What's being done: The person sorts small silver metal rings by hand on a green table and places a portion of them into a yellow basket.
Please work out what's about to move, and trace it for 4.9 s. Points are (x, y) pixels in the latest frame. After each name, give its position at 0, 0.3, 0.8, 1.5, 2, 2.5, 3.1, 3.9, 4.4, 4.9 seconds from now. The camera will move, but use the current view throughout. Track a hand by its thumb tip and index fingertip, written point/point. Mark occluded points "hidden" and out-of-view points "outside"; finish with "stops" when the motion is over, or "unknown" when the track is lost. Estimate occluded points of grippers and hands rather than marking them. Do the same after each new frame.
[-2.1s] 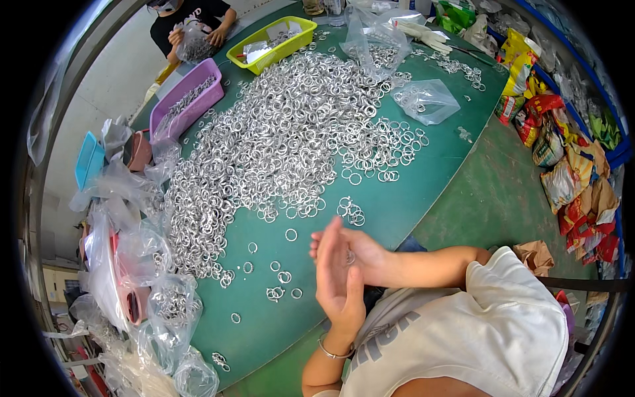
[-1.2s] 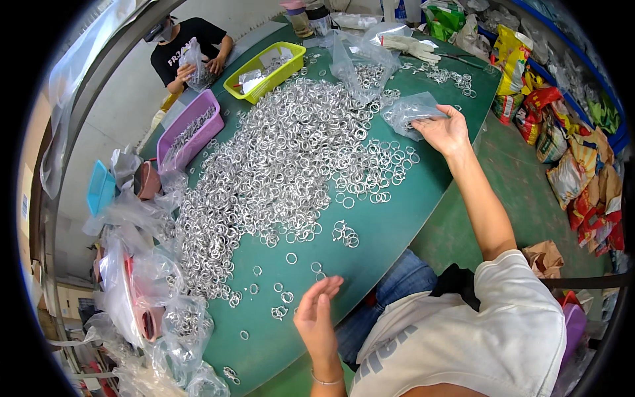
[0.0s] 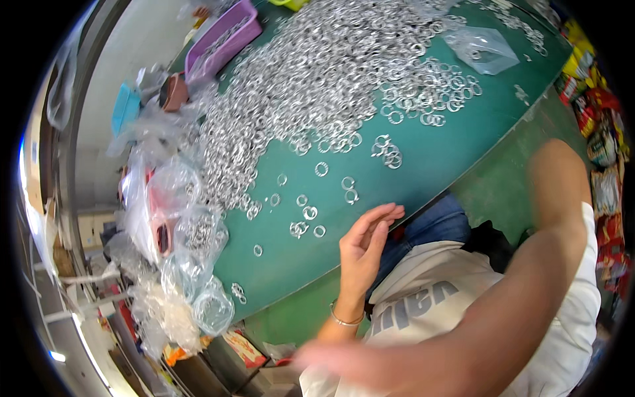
left hand: (385, 224)/(391, 205) (392, 218)/(395, 198) (351, 118)/(334, 93) (301, 175)/(291, 172) (262, 190)/(255, 179) (300, 179)/(285, 159) (271, 182)/(271, 172) (279, 184)/(275, 162) (273, 175)/(269, 158) (283, 36)/(268, 35)
right hand: (407, 372)/(356, 393) (429, 331)/(385, 360) (354, 111)/(346, 79) (322, 162)/(309, 155) (334, 86)/(329, 86) (342, 172)/(315, 144) (352, 88)/(351, 86) (345, 364)/outside (483, 104)/(444, 65) (423, 45)/(405, 32)

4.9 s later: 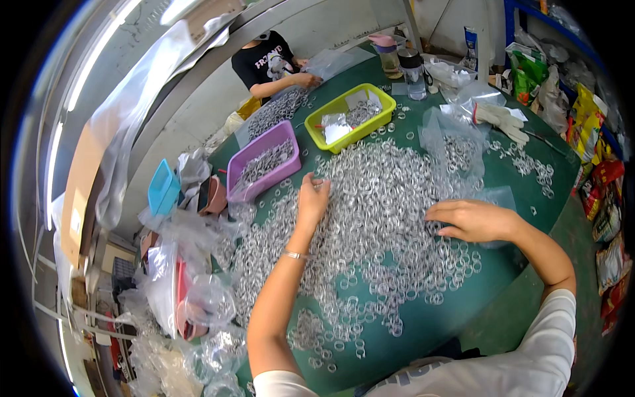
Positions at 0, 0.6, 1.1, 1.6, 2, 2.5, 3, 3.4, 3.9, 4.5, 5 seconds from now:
yellow plastic basket: (350, 117) (350, 117) (350, 117) (350, 117) (350, 117) (350, 117) (350, 117) (352, 118) (349, 106) (365, 178) (367, 165)
stack of white paper slips with clear plastic: (335, 127) (335, 127) (339, 124) (339, 117) (335, 114) (311, 98) (306, 106) (325, 201) stops
left hand: (327, 181)/(314, 173) (329, 151)/(329, 149) (342, 142)/(331, 122) (340, 139)/(332, 129) (333, 130)/(327, 125) (303, 117)/(300, 118) (298, 124)/(295, 126) (319, 137)/(307, 127) (307, 143)/(298, 139) (316, 240)/(301, 234) (405, 190)/(399, 168)
right hand: (443, 234)/(431, 216) (425, 155)/(414, 132) (385, 130)/(379, 116) (386, 139)/(383, 130) (376, 133)/(373, 127) (366, 131)/(363, 122) (369, 121)/(369, 113) (387, 111)/(390, 109) (390, 100)/(385, 97) (412, 155)/(400, 145) (403, 152)/(396, 145)

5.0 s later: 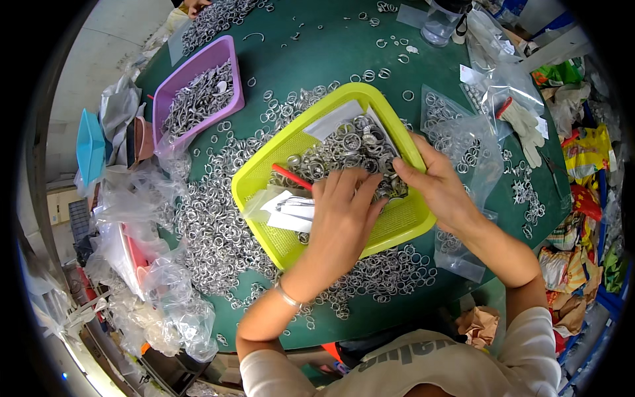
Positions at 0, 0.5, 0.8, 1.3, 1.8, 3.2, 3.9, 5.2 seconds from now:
yellow plastic basket: (333, 179) (332, 176) (332, 176) (333, 179) (328, 184) (328, 184) (324, 184) (338, 193)
red pencil: (298, 180) (293, 183) (304, 205) stops
silver metal ring: hidden hidden hidden hidden hidden (345, 156) (352, 158) (331, 14)
left hand: (379, 213)/(379, 183) (338, 221)/(347, 200) (329, 206)/(338, 171) (350, 164)/(351, 153) (368, 160)/(372, 148) (338, 149)/(347, 138) (344, 153)/(360, 160) (277, 242)/(244, 231)
right hand: (393, 163)/(385, 134) (394, 158)/(390, 133) (394, 159)/(390, 135) (395, 162)/(391, 137) (395, 167)/(392, 139) (392, 167)/(389, 138) (389, 167)/(374, 143) (331, 14)/(332, 15)

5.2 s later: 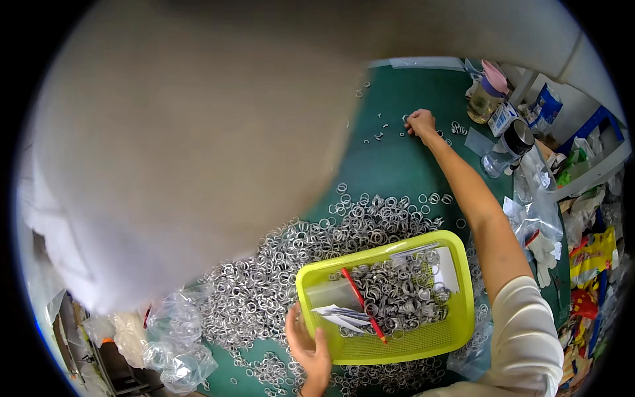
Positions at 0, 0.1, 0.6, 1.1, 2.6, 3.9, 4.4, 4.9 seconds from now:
stack of white paper slips with clear plastic: (340, 315) (340, 315) (340, 315) (340, 315) (368, 329) (369, 327) (358, 323) (358, 323)
silver metal ring: (406, 118) (393, 120) (395, 115) (397, 109) hidden hidden hidden hidden
silver metal ring: hidden hidden hidden hidden hidden (409, 290) (424, 159) (404, 127)
left hand: (319, 327)/(289, 309) (316, 333)/(289, 315) (317, 330)/(298, 312) (315, 324)/(301, 307) (357, 313)/(354, 284) (353, 332)/(362, 320) (328, 325)/(314, 304) (332, 330)/(320, 313)
right hand: (406, 118)/(406, 120) (395, 119)/(395, 120) (400, 111)/(398, 108) (393, 137)/(391, 137) (405, 320)/(390, 296) (411, 296)/(411, 292) (426, 165)/(424, 159) (401, 119)/(403, 115)

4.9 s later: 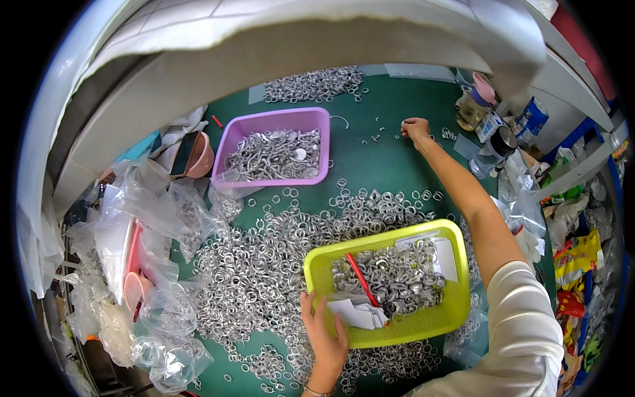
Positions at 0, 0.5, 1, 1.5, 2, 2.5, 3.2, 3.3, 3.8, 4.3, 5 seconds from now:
stack of white paper slips with clear plastic: (357, 313) (357, 313) (375, 307) (375, 325) (334, 355) (291, 337) (292, 342) (291, 344) (291, 341) (295, 337) (309, 336)
red pencil: (364, 284) (364, 284) (364, 284) (361, 291) (388, 254) (391, 260) (395, 250) stops
left hand: (335, 317)/(326, 297) (336, 317)/(334, 301) (358, 313)/(362, 292) (359, 339)/(363, 336) (326, 360)/(319, 354) (286, 346)/(277, 335) (286, 351)/(278, 339) (286, 351)/(279, 339) (286, 349)/(283, 342) (294, 344)/(288, 335) (310, 344)/(303, 331)
right hand: (401, 124)/(403, 121) (410, 119)/(406, 117) (398, 295)/(381, 276) (399, 312)/(386, 304) (430, 277)/(415, 270) (424, 293)/(406, 288) (437, 300)/(421, 297) (447, 293)/(434, 288) (445, 281)/(433, 260) (424, 315)/(414, 293) (471, 294)/(463, 288)

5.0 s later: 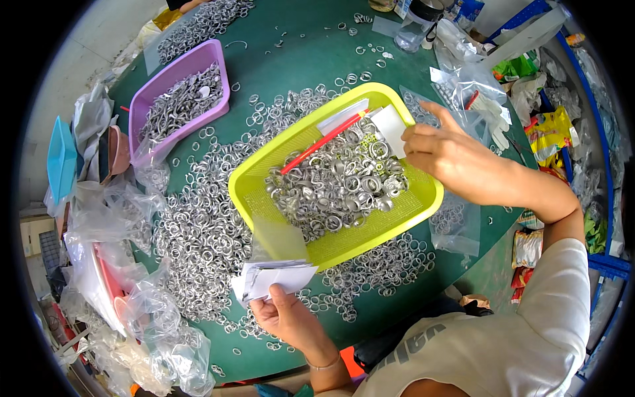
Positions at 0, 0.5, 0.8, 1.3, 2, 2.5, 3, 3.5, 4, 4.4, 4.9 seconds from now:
stack of white paper slips with clear plastic: (274, 277) (291, 251) (291, 247) (274, 256) (273, 263) (275, 262) (277, 262) (280, 263) (284, 259) (310, 222) (308, 206)
white paper slip: (390, 130) (385, 118) (381, 109) (376, 121) (382, 123) stops
silver metal ring: hidden hidden hidden hidden hidden hidden (352, 167) (338, 192) (347, 191) (364, 174) (364, 199)
left hand: (272, 285)/(262, 273) (289, 267)/(275, 253) (289, 260)/(274, 247) (274, 271)/(260, 258) (273, 277)/(261, 264) unknown
right hand: (437, 168)/(424, 162) (412, 169)/(408, 164) (408, 152)/(397, 144) (408, 184)/(387, 180) (361, 172)/(358, 167) (364, 166)/(363, 159) (360, 174)/(357, 166) (342, 194)/(340, 188) (355, 199)/(349, 193) (373, 177)/(372, 173) (375, 196)/(358, 184)

